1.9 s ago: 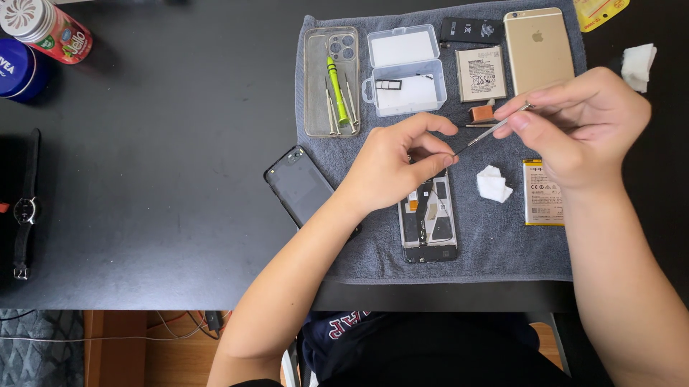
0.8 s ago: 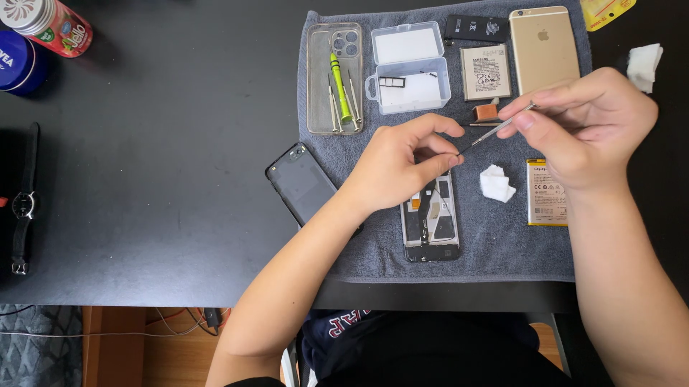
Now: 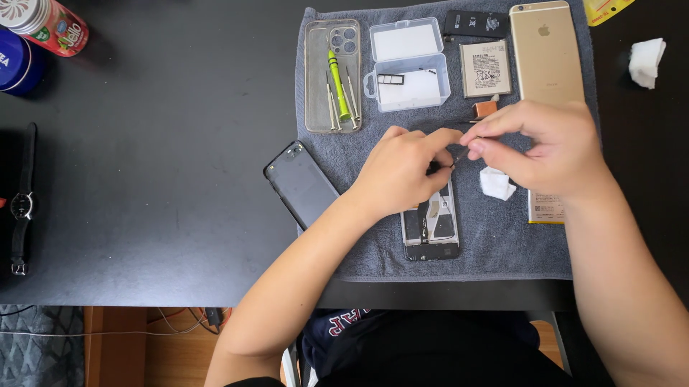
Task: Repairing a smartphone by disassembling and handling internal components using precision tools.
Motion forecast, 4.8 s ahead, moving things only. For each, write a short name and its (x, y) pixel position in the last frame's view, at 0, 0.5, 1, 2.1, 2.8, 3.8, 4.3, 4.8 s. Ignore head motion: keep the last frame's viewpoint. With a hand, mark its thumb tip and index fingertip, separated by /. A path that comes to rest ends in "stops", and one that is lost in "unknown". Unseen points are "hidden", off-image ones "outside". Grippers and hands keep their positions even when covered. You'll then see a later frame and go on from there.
left hand: (441, 170)/(460, 147) (438, 167)/(453, 152) (438, 167)/(449, 156) (389, 144)/(389, 132) (384, 148)/(387, 135) stops
right hand: (472, 140)/(476, 137) (467, 143)/(466, 139) (463, 146)/(463, 143) (464, 148)/(466, 148) stops

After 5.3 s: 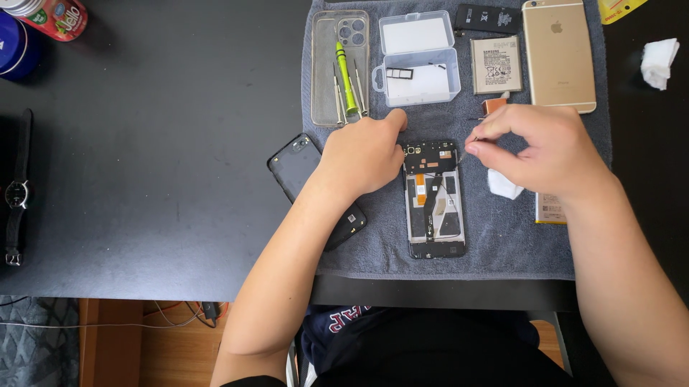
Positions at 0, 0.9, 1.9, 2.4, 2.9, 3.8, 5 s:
silver precision screwdriver: (466, 147) (467, 149) (466, 151) (499, 152) (492, 165) (485, 161) (474, 154)
left hand: (388, 146)/(393, 130) (388, 146)/(394, 130) (390, 145)/(394, 129) (430, 178)/(432, 139) (422, 170)/(420, 146) (417, 175)/(408, 145) (419, 237)/(435, 169)
right hand: (472, 145)/(479, 142) (475, 147)/(484, 143) (471, 141)/(478, 138) (483, 123)/(488, 109) (474, 146)/(476, 141) (475, 140)/(472, 135) (465, 137)/(464, 121)

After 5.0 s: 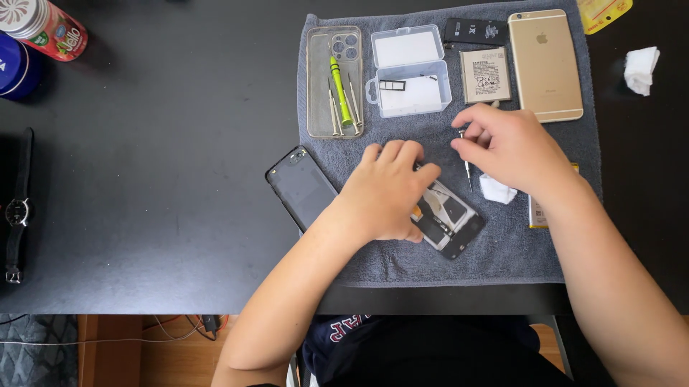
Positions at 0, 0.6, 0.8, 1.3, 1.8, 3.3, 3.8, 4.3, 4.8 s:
silver precision screwdriver: (466, 161) (471, 142) (468, 144) (452, 146) (448, 150) (449, 150) (455, 152) (455, 145) (454, 143)
opened smartphone with exposed internals: (428, 206) (421, 196) stops
left hand: (416, 244)/(429, 177) (409, 224)/(404, 167) (411, 224)/(401, 168) (410, 230)/(413, 178) (425, 220)/(417, 172) (388, 105)/(390, 105) (388, 105)/(392, 108) stops
right hand: (457, 146)/(455, 130) (470, 132)/(466, 117) (467, 135)/(460, 121) (454, 142)/(442, 142) (452, 148)/(438, 151) (453, 135)/(444, 123) (450, 157)/(443, 151) (451, 157)/(465, 158) (459, 148)/(474, 157)

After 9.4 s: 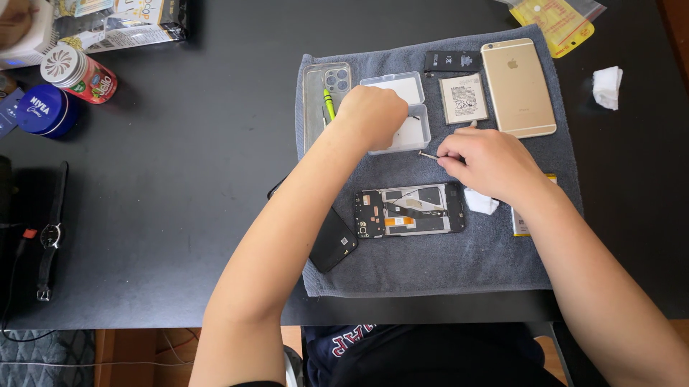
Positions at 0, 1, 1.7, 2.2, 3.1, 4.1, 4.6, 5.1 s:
silver precision screwdriver: (438, 159) (438, 158) (437, 157) (436, 159) (462, 140) (477, 171) (469, 174) (470, 175)
left hand: (379, 125)/(387, 123) (377, 122)/(383, 122) (379, 151)/(385, 154) (396, 176)/(407, 169) (412, 178)/(420, 178) (430, 198)/(445, 176) (430, 202)/(453, 156) (429, 206)/(457, 143)
right hand: (446, 160)/(461, 166) (446, 161)/(462, 166) (443, 160)/(459, 164) (440, 163)/(442, 162) (461, 144)/(459, 141) (478, 173)/(492, 147) (470, 178)/(478, 153) (472, 177)/(480, 151)

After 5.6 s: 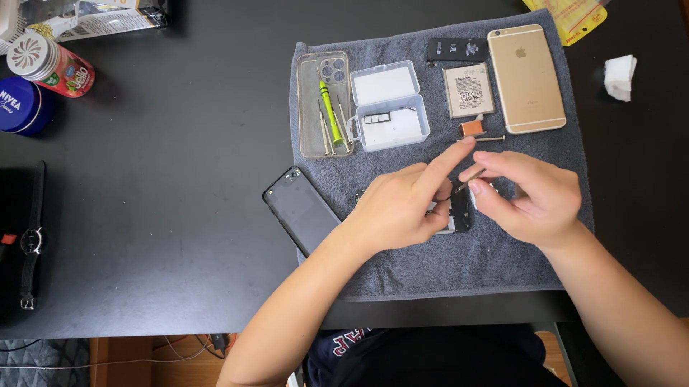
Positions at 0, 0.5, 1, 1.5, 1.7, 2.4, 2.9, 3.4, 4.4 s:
silver precision screwdriver: (470, 180) (467, 179) (469, 164) (458, 162) stops
left hand: (435, 209)/(468, 142) (443, 194)/(478, 131) (448, 188)/(470, 104) (443, 180)/(465, 108) (441, 184)/(464, 111) (438, 184)/(464, 118) (439, 183)/(464, 119) (439, 183)/(463, 122) (428, 184)/(427, 184)
right hand: (474, 181)/(480, 157) (476, 175)/(473, 163) (473, 162)/(462, 150) (461, 160)/(452, 145) (463, 160)/(451, 143) (463, 163)/(454, 148) (465, 160)/(454, 147) (465, 164)/(452, 150) (460, 162)/(451, 151)

